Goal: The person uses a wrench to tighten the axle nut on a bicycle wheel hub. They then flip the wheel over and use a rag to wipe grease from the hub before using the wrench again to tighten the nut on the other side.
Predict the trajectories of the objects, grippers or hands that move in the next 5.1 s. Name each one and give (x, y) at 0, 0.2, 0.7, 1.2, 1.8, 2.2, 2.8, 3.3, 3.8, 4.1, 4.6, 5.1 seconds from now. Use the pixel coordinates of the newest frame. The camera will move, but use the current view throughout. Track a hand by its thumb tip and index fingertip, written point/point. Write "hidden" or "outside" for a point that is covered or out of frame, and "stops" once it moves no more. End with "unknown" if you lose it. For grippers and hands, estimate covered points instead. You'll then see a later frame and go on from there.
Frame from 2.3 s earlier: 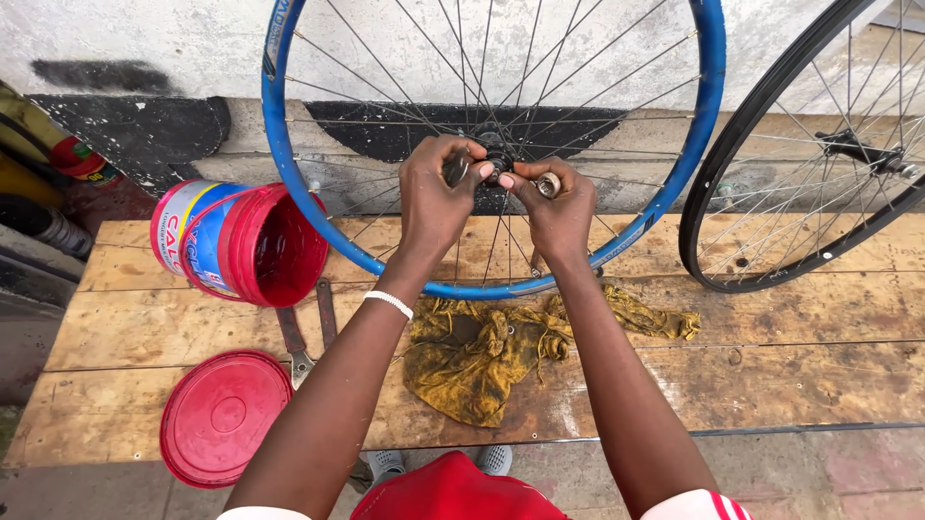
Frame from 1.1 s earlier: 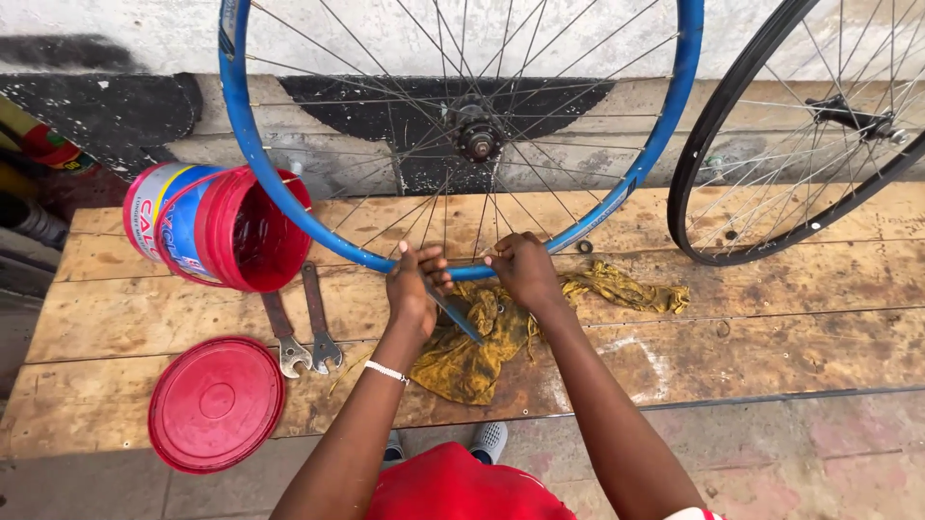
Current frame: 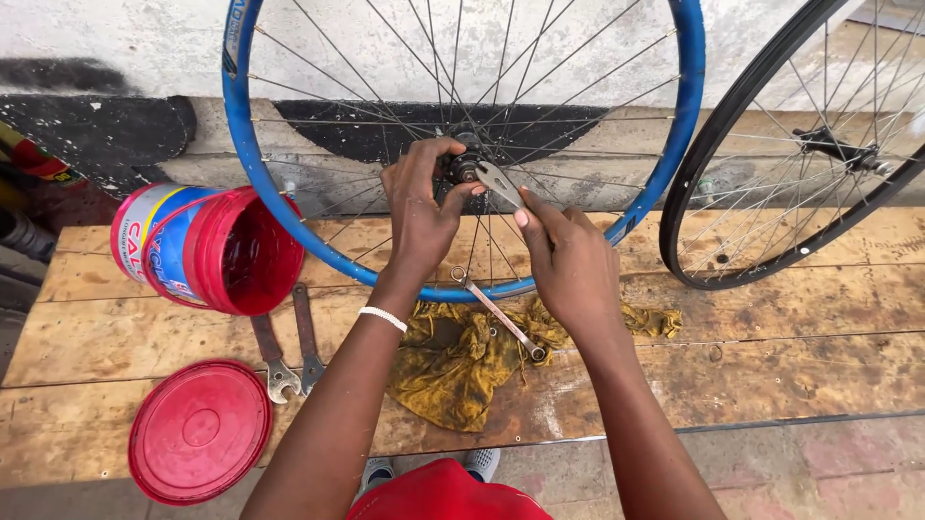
blue-handled flat cone wrench: (538, 217) (539, 217) (543, 217) (550, 212) (555, 203) (542, 210) (536, 225) (556, 189) (544, 185) (554, 208) (555, 209) (561, 188)
left hand: (486, 181)/(464, 145) (483, 179)/(462, 146) (478, 188)/(462, 152) (480, 182)/(468, 149) (480, 185)/(467, 149) (480, 185)/(462, 148) (472, 185)/(446, 127) stops
right hand: (528, 211)/(521, 196) (531, 214)/(533, 206) (528, 209)/(529, 210) (528, 205)/(520, 186) (511, 200)/(530, 185) (506, 191)/(518, 196) (500, 204)/(512, 198) (500, 176)/(522, 198) (484, 163)/(510, 189) (500, 181)/(522, 203) (496, 187)/(516, 206) (483, 166)/(518, 194)

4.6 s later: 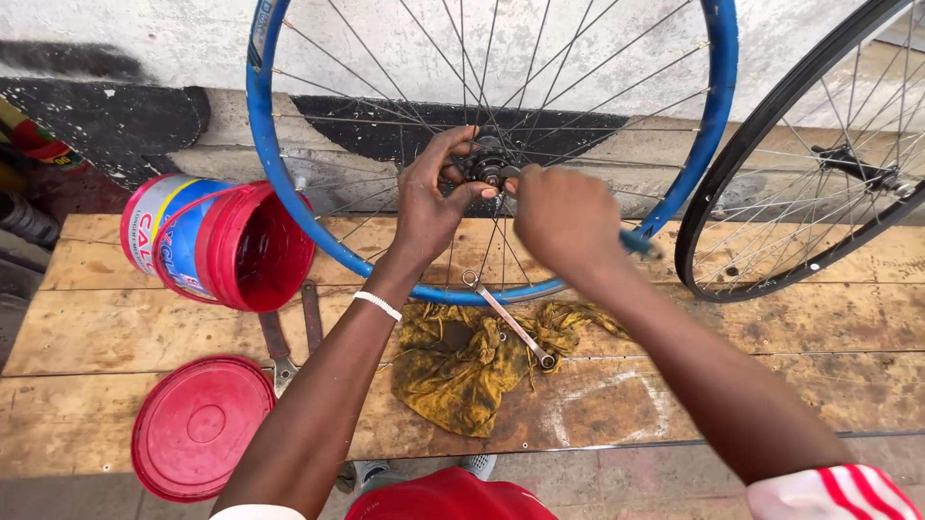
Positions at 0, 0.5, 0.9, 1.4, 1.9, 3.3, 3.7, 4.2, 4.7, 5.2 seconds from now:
blue-rimmed bicycle wheel: (488, 150) (487, 154) (485, 154) (485, 151) (485, 152) (485, 149) (485, 153) (485, 151) (483, 146) (483, 131)
blue-handled flat cone wrench: (578, 215) (587, 195) (586, 194) (569, 226) (565, 231) (592, 190) (579, 205) (575, 224) stops
left hand: (496, 191)/(471, 130) (495, 190)/(473, 132) (495, 190)/(470, 130) (493, 184)/(470, 127) (495, 187)/(471, 126) (492, 182)/(471, 127) (492, 188)/(469, 126) (500, 189)/(490, 138) stops
right hand: (519, 190)/(537, 210) (508, 169)/(541, 199) (509, 178)/(550, 200) (519, 188)/(535, 207) (518, 194)/(536, 212) (530, 180)/(538, 195) (508, 179)/(531, 197) (520, 193)/(534, 205) (507, 183)/(535, 199) (510, 180)/(532, 197)

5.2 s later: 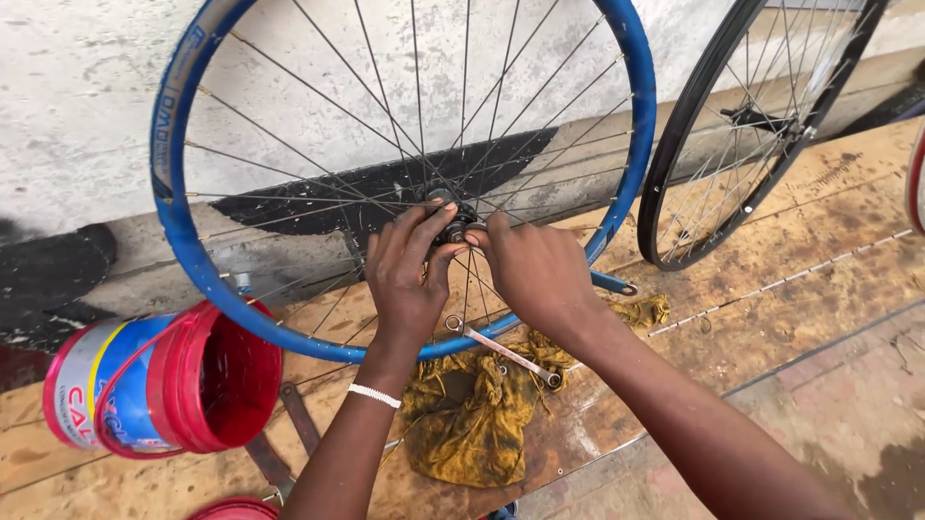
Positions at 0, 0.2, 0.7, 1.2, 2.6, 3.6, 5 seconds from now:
blue-rimmed bicycle wheel: (439, 199) (435, 200) (431, 206) (438, 214) (425, 201) (429, 221) (434, 223)
blue-handled flat cone wrench: (552, 259) (547, 265) (539, 265) (593, 318) (483, 303) (444, 269) (526, 276)
small greasy yellow rag: (636, 311) (636, 311) (636, 311) (636, 311) (471, 245) (443, 265) (453, 452)
left hand: (462, 242)/(456, 207) (461, 240)/(454, 205) (462, 244)/(450, 209) (464, 264)/(439, 229) (418, 238)/(443, 200) (421, 235)/(440, 199) (454, 250)/(440, 202)
right hand: (478, 237)/(503, 244) (476, 239)/(500, 249) (513, 274)/(529, 271) (576, 328)/(590, 317) (449, 273)/(434, 265) (450, 263)/(465, 252) (484, 250)/(487, 252)

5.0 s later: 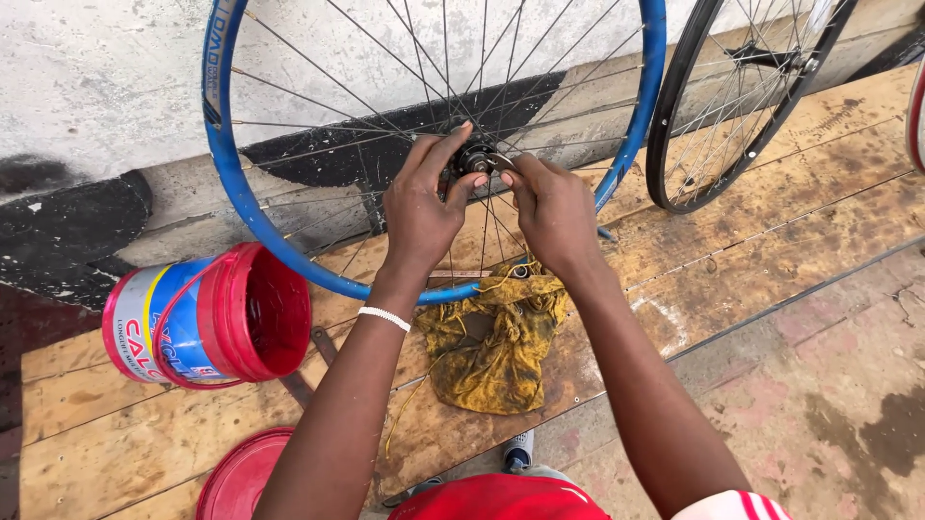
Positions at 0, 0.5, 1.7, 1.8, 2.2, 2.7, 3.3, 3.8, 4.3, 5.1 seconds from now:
blue-handled flat cone wrench: (546, 199) (561, 182) (556, 207) (560, 202) (565, 172) (534, 164) (523, 176) (529, 177) (525, 182) (524, 174)
right hand: (507, 176)/(509, 180) (509, 166)/(511, 174) (508, 192)/(506, 176) (516, 192)/(503, 182) (506, 164)/(513, 172) (499, 162)/(513, 163) (499, 165)/(495, 157) (490, 179)/(496, 163) (481, 178)/(497, 164) (497, 164)/(498, 159)

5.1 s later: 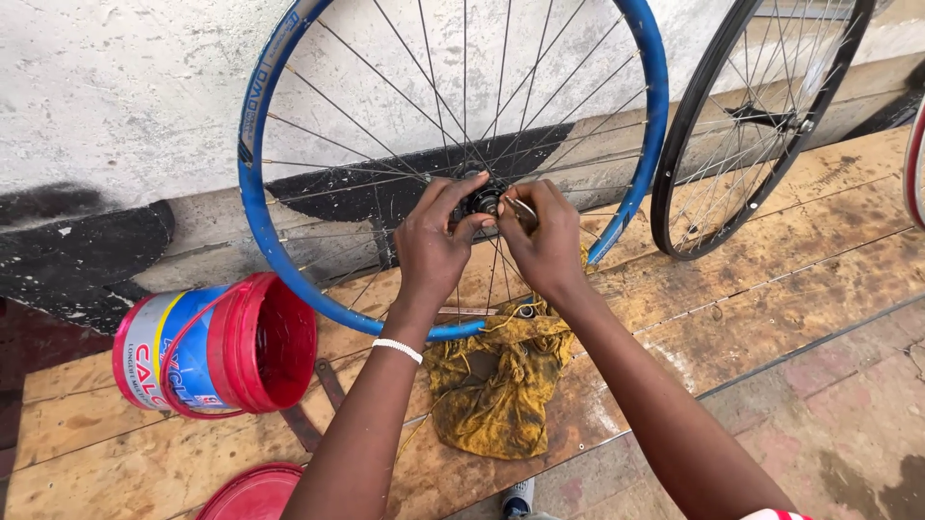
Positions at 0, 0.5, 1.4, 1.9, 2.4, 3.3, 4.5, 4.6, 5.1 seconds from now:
blue-handled flat cone wrench: (532, 218) (529, 215) (536, 225) (526, 219) (532, 220) (532, 233) (538, 224) (553, 243) (585, 211)
left hand: (492, 212)/(487, 170) (495, 216)/(488, 171) (495, 213)/(487, 171) (496, 211)/(487, 170) (484, 214)/(486, 173) (496, 216)/(489, 173) (489, 211)/(491, 200) stops
right hand: (506, 208)/(507, 204) (511, 209)/(506, 206) (506, 209)/(504, 203) (508, 209)/(507, 205) (503, 210)/(508, 205) (503, 209)/(495, 200) (526, 218)/(523, 227) (511, 220)/(515, 206) (511, 211)/(520, 205)

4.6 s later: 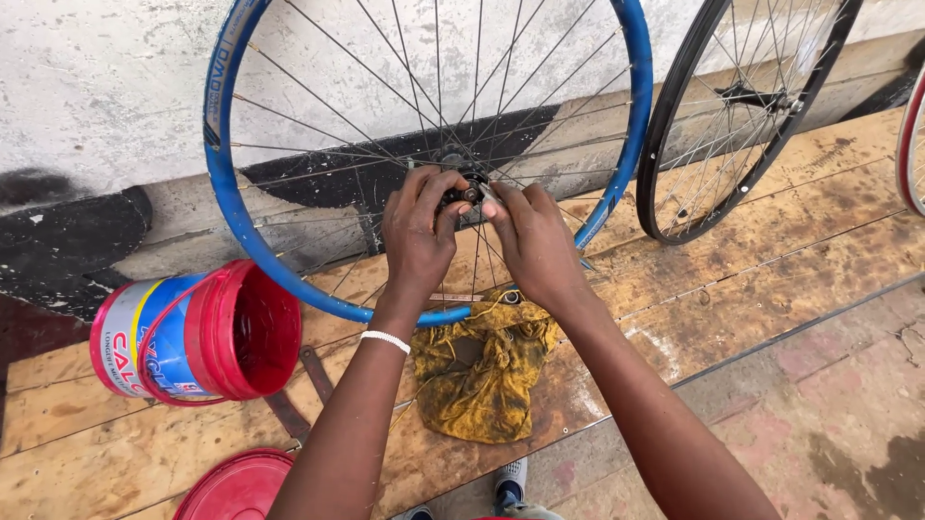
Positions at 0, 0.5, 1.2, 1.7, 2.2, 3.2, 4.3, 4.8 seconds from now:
blue-handled flat cone wrench: (532, 227) (565, 194) (525, 209) (543, 212) (544, 225) (558, 168) (555, 171) (551, 136)
left hand: (467, 193)/(468, 182) (468, 196)/(468, 182) (470, 198)/(468, 184) (470, 196)/(465, 159) stops
right hand: (488, 204)/(494, 190) (489, 194)/(500, 188) (488, 204)/(499, 197) (498, 195)/(503, 209) (494, 195)/(501, 203) (488, 177)/(500, 181) (488, 176)/(502, 186) (482, 169)/(495, 176)

